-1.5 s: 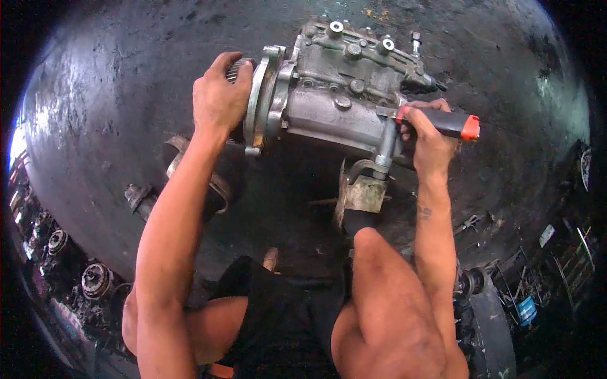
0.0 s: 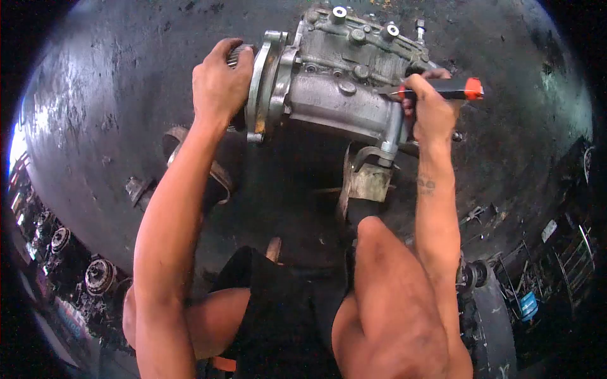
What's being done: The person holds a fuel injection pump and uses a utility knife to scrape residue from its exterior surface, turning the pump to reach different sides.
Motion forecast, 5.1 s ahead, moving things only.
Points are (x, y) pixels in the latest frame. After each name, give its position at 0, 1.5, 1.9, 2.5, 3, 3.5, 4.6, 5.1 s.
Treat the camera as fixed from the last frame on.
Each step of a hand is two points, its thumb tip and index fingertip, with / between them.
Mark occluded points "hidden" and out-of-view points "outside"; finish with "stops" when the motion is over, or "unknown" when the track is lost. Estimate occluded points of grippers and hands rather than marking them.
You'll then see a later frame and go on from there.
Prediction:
orange and black utility knife: (438, 90) (437, 85) (440, 93) (440, 95) (435, 102) (435, 107) (426, 96) (419, 95)
right hand: (408, 76)/(417, 77) (411, 71)/(422, 74) (408, 80)/(415, 83) (411, 80)/(417, 83) (405, 86)/(418, 89) (405, 88)/(419, 93) (395, 79)/(406, 84) (386, 79)/(401, 82)

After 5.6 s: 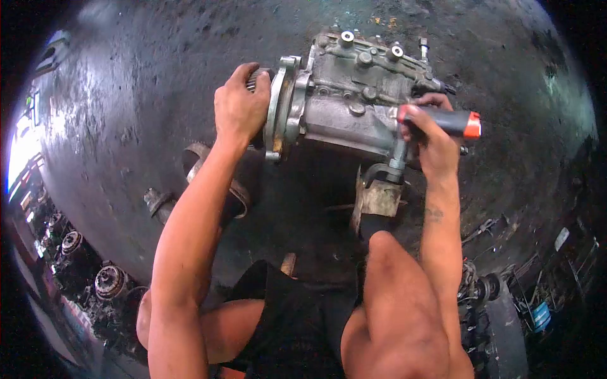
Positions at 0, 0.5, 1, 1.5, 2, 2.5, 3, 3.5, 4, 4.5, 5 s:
orange and black utility knife: (437, 120) (422, 130) (435, 125) (423, 116) (431, 118) (407, 132) (397, 118) (393, 102) (485, 141) (537, 354) (404, 201)
right hand: (410, 107)/(421, 96) (405, 124)/(419, 117) (417, 114)/(428, 114) (407, 106)/(418, 106) (414, 115)/(423, 102) (391, 137)/(392, 110) (386, 123)/(378, 99) (389, 115)/(376, 88) (466, 137)/(472, 106) unknown

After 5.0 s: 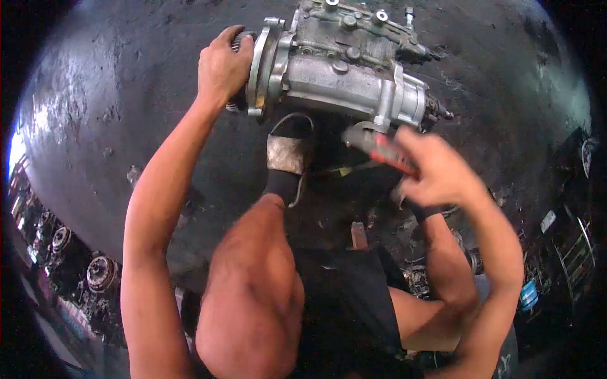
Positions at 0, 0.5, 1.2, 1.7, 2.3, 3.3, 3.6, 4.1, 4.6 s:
metal fuel injection pump with gear: (332, 63) (334, 61) (333, 61) (328, 57) (326, 55) (323, 57) (323, 59) (317, 60) (320, 57)
orange and black utility knife: (391, 154) (376, 171) (493, 117) (443, 86) (375, 59) (380, 60) (400, 28) (383, 21) (377, 52)
wooden-handled wire brush: (343, 171) (355, 164) (468, 115) (468, 102) stops
left hand: (248, 32)/(240, 26) (250, 30)/(240, 23) (247, 37)/(241, 25) (244, 39)/(237, 24) (249, 40)/(236, 25) (247, 39)/(234, 26) (243, 41)/(232, 32) (234, 81)/(222, 69) (231, 56)/(230, 54)
right hand: (408, 176)/(406, 150) (383, 160)/(381, 155) (496, 124)/(498, 106) (445, 100)/(427, 64) (386, 66)/(361, 48) (393, 71)/(367, 51) (413, 35)/(409, 19) (383, 32)/(393, 4) (364, 71)/(362, 44)

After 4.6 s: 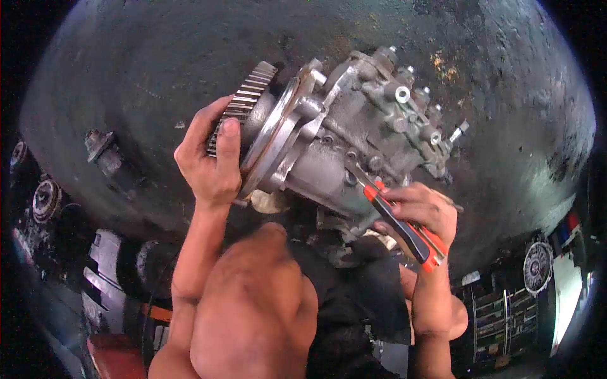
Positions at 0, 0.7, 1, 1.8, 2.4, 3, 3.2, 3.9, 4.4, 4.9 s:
metal fuel injection pump with gear: (340, 140) (346, 152) (346, 152) (346, 152) (350, 146) (346, 145) (348, 144) stops
orange and black utility knife: (398, 222) (410, 239) (430, 261) (386, 369) (386, 249) (401, 222) (399, 220) (415, 215) (410, 224) (395, 206)
left hand: (228, 114)/(229, 97) (317, 336)/(341, 292) (344, 339)/(348, 297) (31, 220)/(28, 197) (216, 106)/(226, 65) (233, 97)/(245, 67) (234, 96)/(245, 68) (235, 100)/(242, 72) stops
right hand: (372, 224)/(392, 206) (386, 236)/(399, 219) (406, 250)/(425, 240) (373, 368)/(395, 367) (369, 229)/(383, 227) (375, 209)/(386, 198) (371, 206)/(380, 197) (399, 221)/(414, 197) (411, 240)/(420, 219) (398, 220)/(398, 190)

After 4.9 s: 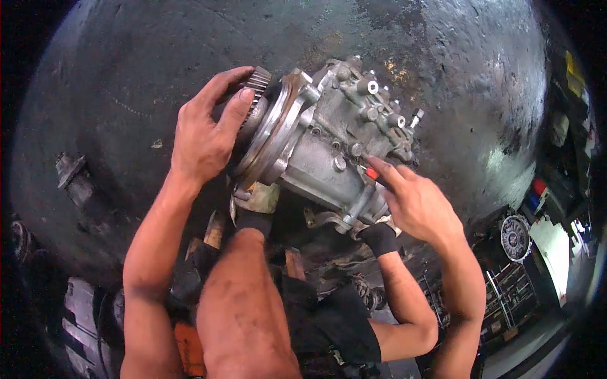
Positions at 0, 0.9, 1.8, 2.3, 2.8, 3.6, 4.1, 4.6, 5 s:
orange and black utility knife: (381, 181) (369, 171) (372, 178) (366, 177) (365, 165) (351, 169) (343, 161) stops
right hand: (387, 192)/(380, 167) (379, 182)/(360, 155) (384, 190)/(367, 157) (382, 192)/(364, 162) (398, 169)/(357, 151) (372, 189)/(349, 156) (362, 182)/(341, 145) (369, 180)/(343, 149) (368, 182)/(345, 147)

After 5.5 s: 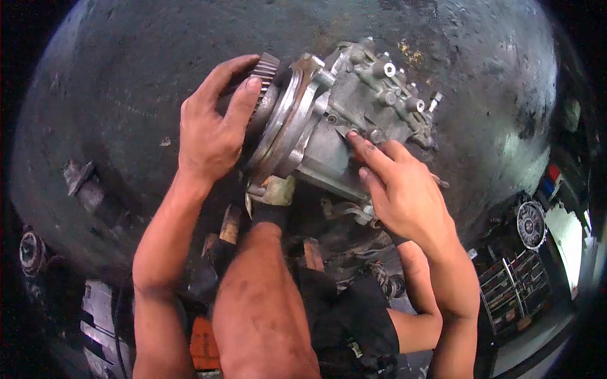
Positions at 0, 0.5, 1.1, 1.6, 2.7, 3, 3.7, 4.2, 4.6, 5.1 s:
metal fuel injection pump with gear: (341, 127) (337, 129) (341, 131) (338, 129) (330, 123) (330, 123) (329, 120) stops
orange and black utility knife: (357, 150) (365, 141) (358, 154) (346, 147) (351, 162) (341, 159) stops
right hand: (371, 171)/(356, 135) (368, 165)/(347, 128) (363, 163)/(362, 139) (355, 157)/(346, 133) (361, 179)/(356, 132) (346, 179)/(348, 128) (343, 176)/(351, 128) (344, 182)/(352, 133) (342, 174)/(351, 126) (345, 174)/(351, 129)

